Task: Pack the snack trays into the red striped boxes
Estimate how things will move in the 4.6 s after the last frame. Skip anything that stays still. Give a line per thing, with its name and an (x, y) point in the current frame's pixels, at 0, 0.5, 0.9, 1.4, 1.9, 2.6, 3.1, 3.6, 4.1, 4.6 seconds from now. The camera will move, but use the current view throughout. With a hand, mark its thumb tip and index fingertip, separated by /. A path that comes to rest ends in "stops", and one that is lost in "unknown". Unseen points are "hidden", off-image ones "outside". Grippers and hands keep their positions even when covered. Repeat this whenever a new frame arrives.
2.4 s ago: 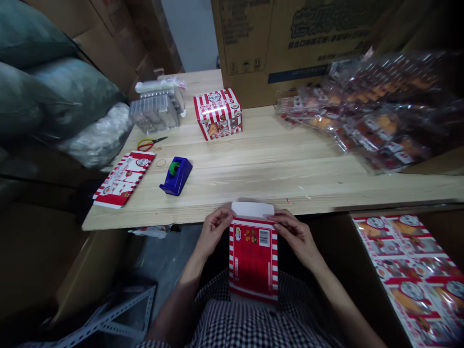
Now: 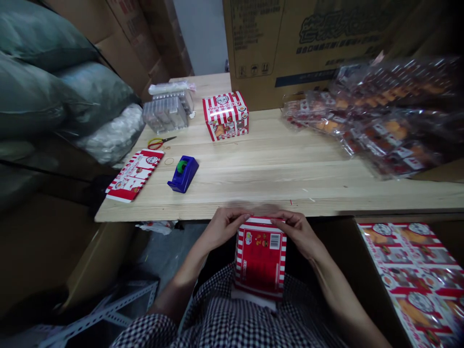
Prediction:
red striped snack box: (260, 260) (261, 262) (262, 260) (260, 263) (262, 263) (254, 259) (261, 250) (269, 236) (265, 206) (276, 212)
left hand: (249, 217)/(257, 216) (247, 226)/(256, 218) (249, 228)/(258, 220) (248, 230)/(255, 223) (249, 241)/(257, 226) (214, 196)/(211, 187) (177, 177)/(174, 182) unknown
right hand: (272, 221)/(268, 217) (278, 225)/(267, 221) (278, 228)/(268, 217) (274, 227)/(266, 224) (281, 238)/(271, 228) (265, 219)/(261, 215) (276, 219)/(275, 213) (294, 217)/(295, 208) (277, 226)/(268, 217) (285, 236)/(276, 230)

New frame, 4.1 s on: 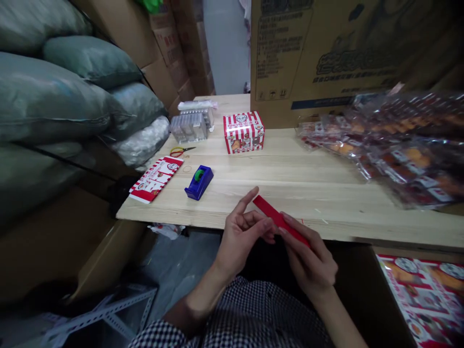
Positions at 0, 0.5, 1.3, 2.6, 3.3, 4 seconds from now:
red striped snack box: (281, 221) (291, 228) (246, 208) (249, 205) (238, 208) (254, 217)
clear plastic snack tray: hidden hidden (428, 161) (385, 131) (177, 194) (199, 243)
left hand: (274, 221)/(259, 191) (277, 225)/(247, 191) (248, 191)/(246, 187) (253, 200)/(255, 197) (158, 214)/(158, 204) (191, 228)/(196, 226)
right hand: (290, 243)/(283, 232) (299, 253)/(292, 245) (328, 188)/(330, 180) (411, 149)/(407, 158) (253, 229)/(238, 196) (254, 243)/(230, 211)

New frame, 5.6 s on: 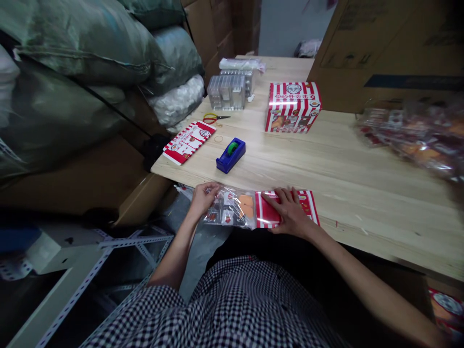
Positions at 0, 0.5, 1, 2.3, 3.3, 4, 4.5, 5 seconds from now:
red striped snack box: (285, 210) (282, 209) (282, 203) (324, 207) (316, 228) (295, 267) stops
clear plastic snack tray: (228, 208) (241, 208) (268, 195) (324, 204) (322, 213) (302, 239) hidden hidden
left hand: (220, 188)/(220, 188) (240, 190)/(235, 178) (266, 194)/(272, 183) (308, 194)/(309, 191) (303, 199)/(308, 197) (285, 234)/(294, 229) (288, 226)/(294, 226) (297, 228)/(302, 226)
right hand: (272, 227)/(264, 195) (270, 223)/(264, 193) (265, 217)/(281, 183) (353, 208)/(350, 219) unknown

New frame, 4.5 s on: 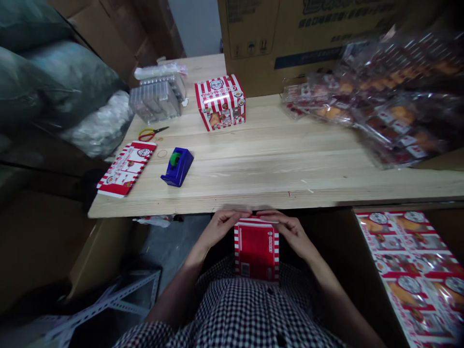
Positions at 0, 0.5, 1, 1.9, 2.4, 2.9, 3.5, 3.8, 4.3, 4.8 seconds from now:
red striped snack box: (257, 249) (259, 250) (258, 253) (259, 252) (259, 257) (258, 250) (260, 205) (256, 200) (259, 220) (309, 209)
left hand: (243, 218)/(250, 215) (251, 216)/(257, 211) (248, 221)/(256, 217) (193, 187)/(187, 179) (172, 171)/(168, 177) (167, 184)/(168, 191) (255, 203)/(232, 170) (254, 198)/(236, 175) (242, 230)/(249, 218) (265, 239)/(279, 229)
right hand: (273, 222)/(262, 219) (268, 217)/(262, 215) (272, 226)/(261, 214) (265, 222)/(259, 217) (266, 229)/(261, 221) (265, 226)/(262, 218) (264, 212)/(263, 201) (267, 210)/(257, 198) (293, 236)/(310, 206) (341, 239)/(342, 226)

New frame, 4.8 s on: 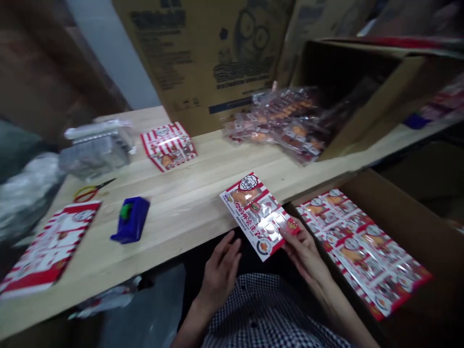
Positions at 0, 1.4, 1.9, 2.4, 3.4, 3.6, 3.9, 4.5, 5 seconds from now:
red striped snack box: (52, 246) (52, 246) (54, 244) (119, 217) (229, 238) (231, 243) (227, 259) (229, 267) (229, 266)
left hand: (234, 258)/(239, 241) (157, 230)/(142, 217) (72, 245)/(65, 257) (73, 266)/(80, 254) (222, 238)/(221, 229) (220, 243)/(222, 232) (202, 232)/(198, 218) (202, 240)/(203, 236) (205, 239)/(207, 239)

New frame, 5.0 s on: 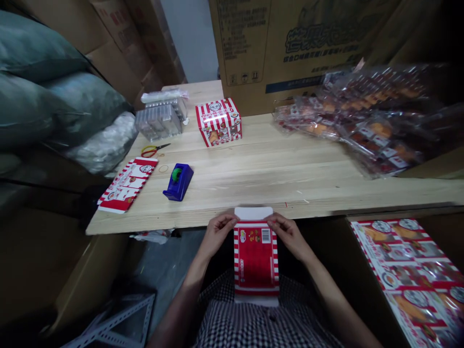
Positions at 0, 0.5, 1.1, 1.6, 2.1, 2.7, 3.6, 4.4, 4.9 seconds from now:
red striped snack box: (255, 255) (255, 261) (253, 261) (252, 264) (255, 270) (256, 267) (256, 272) (256, 262) hidden
left hand: (237, 221)/(238, 222) (238, 220)/(240, 217) (238, 220)/(235, 214) (241, 223)/(243, 218) (244, 227)/(250, 227) (248, 221)/(252, 224) (245, 241)/(254, 226) (173, 185)/(168, 194) (164, 194)/(167, 194)
right hand: (270, 223)/(264, 220) (272, 221)/(267, 218) (267, 222)/(269, 212) (264, 223)/(261, 219) (272, 230)/(266, 230) (265, 223)/(258, 223) (269, 235)/(260, 227) (271, 221)/(268, 215) unknown

